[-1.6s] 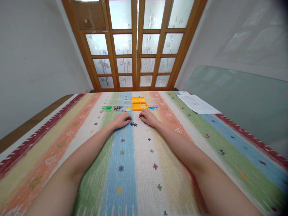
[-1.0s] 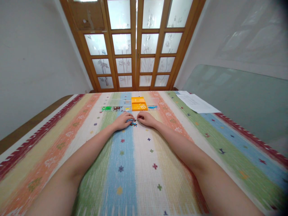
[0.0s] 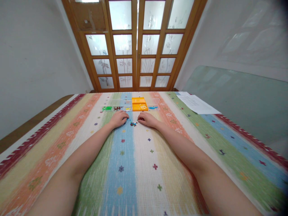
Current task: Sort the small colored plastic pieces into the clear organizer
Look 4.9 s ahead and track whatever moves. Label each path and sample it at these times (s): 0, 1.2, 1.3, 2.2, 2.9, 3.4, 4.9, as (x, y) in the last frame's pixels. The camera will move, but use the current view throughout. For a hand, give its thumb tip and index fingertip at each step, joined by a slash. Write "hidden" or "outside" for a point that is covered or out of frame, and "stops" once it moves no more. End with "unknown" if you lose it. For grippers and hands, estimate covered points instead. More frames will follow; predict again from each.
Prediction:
small brown plastic piece: (128, 117) (121, 111) (119, 110) (117, 109) hidden hidden hidden
small blue plastic piece: hidden hidden hidden hidden (137, 122) (137, 121) (149, 107)
left hand: (127, 118)/(130, 119) (121, 113)/(122, 112) (119, 112)/(120, 111) (116, 112)/(116, 105) (121, 114)/(124, 110) (125, 116)/(128, 116) (128, 118)/(126, 120)
right hand: (139, 121)/(138, 121) (140, 119)/(138, 120) (141, 118)/(139, 119) (139, 119)/(136, 120) (139, 120)/(136, 120) (138, 120)/(136, 120) (150, 108)/(149, 108)

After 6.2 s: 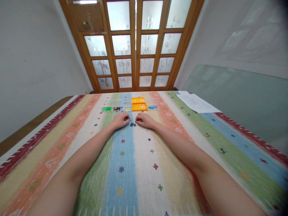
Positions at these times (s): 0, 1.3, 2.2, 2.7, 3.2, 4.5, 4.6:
small blue plastic piece: hidden (133, 119) (141, 111) (155, 104) hidden hidden hidden
right hand: (137, 122)/(137, 122) (134, 121)/(132, 120) (142, 113)/(141, 114) (155, 105)/(154, 104) (143, 115)/(141, 115) (133, 121)/(129, 120) (136, 117)/(132, 115)

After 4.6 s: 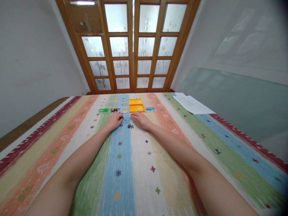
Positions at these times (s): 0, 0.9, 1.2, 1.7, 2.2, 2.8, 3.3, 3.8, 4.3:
cluster of small colored plastic pieces: (130, 126) (130, 126) (130, 126) (130, 126) (130, 126) (130, 125) (127, 121) stops
left hand: (122, 119)/(123, 120) (131, 125)/(136, 125) (128, 124)/(136, 125) (121, 117)/(127, 115) (111, 112)/(114, 110) (134, 128)/(134, 125) (124, 119)/(125, 119) (124, 121)/(124, 121) (122, 121)/(124, 121)
right hand: (133, 119)/(129, 117) (146, 110)/(144, 110) (145, 111)/(143, 110) (144, 111)/(143, 110) (143, 112)/(142, 110) (140, 114)/(139, 113) (134, 121)/(132, 121) stops

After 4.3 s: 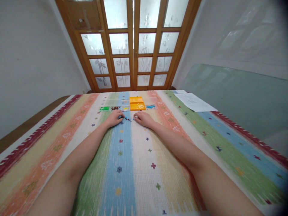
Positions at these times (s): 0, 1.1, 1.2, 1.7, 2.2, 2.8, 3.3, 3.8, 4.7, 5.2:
small green plastic piece: (124, 117) (122, 112) (120, 111) (110, 107) (103, 108) hidden hidden hidden hidden hidden
left hand: (123, 119)/(125, 119) (122, 115)/(122, 115) (121, 114)/(121, 114) (112, 107)/(111, 107) (103, 108)/(102, 104) (103, 109)/(101, 104) (103, 110)/(102, 104) (107, 108)/(105, 104) (122, 119)/(126, 117) (122, 118)/(124, 119)

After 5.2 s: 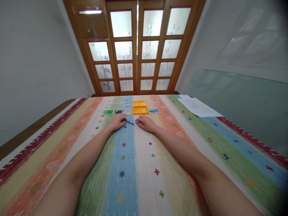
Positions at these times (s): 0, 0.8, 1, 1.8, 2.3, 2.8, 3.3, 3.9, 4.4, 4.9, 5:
small brown plastic piece: (126, 121) (115, 111) (115, 112) hidden hidden hidden hidden hidden hidden hidden hidden
small blue plastic piece: hidden hidden hidden (139, 123) (139, 123) (139, 123) (142, 117) (157, 109) (155, 109) hidden hidden
left hand: (125, 122)/(127, 122) (116, 112)/(115, 112) (115, 111)/(115, 112) (118, 114)/(119, 114) (122, 116)/(122, 116) (126, 119)/(128, 120) (126, 119)/(127, 120) (124, 119)/(125, 120) (121, 121)/(124, 121) stops
right hand: (138, 123)/(136, 122) (138, 122)/(137, 123) (138, 122)/(137, 123) (151, 110)/(151, 109) (155, 108)/(155, 105) (142, 121)/(141, 121) (143, 119)/(143, 119) (158, 108)/(158, 106) (157, 109)/(156, 108) (153, 111)/(151, 109) (152, 111)/(150, 110)

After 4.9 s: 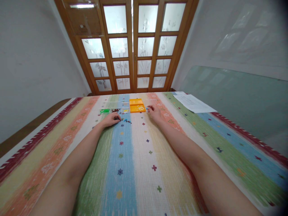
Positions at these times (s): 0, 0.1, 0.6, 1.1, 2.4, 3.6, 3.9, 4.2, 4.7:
left hand: (120, 121)/(121, 121) (120, 120)/(120, 119) (114, 113)/(114, 112) (112, 122)/(112, 121) (110, 123)/(111, 123) (117, 118)/(118, 118) (116, 115)/(118, 114) stops
right hand: (149, 108)/(148, 107) (149, 109)/(147, 107) (147, 110)/(145, 108) (146, 111)/(144, 110) stops

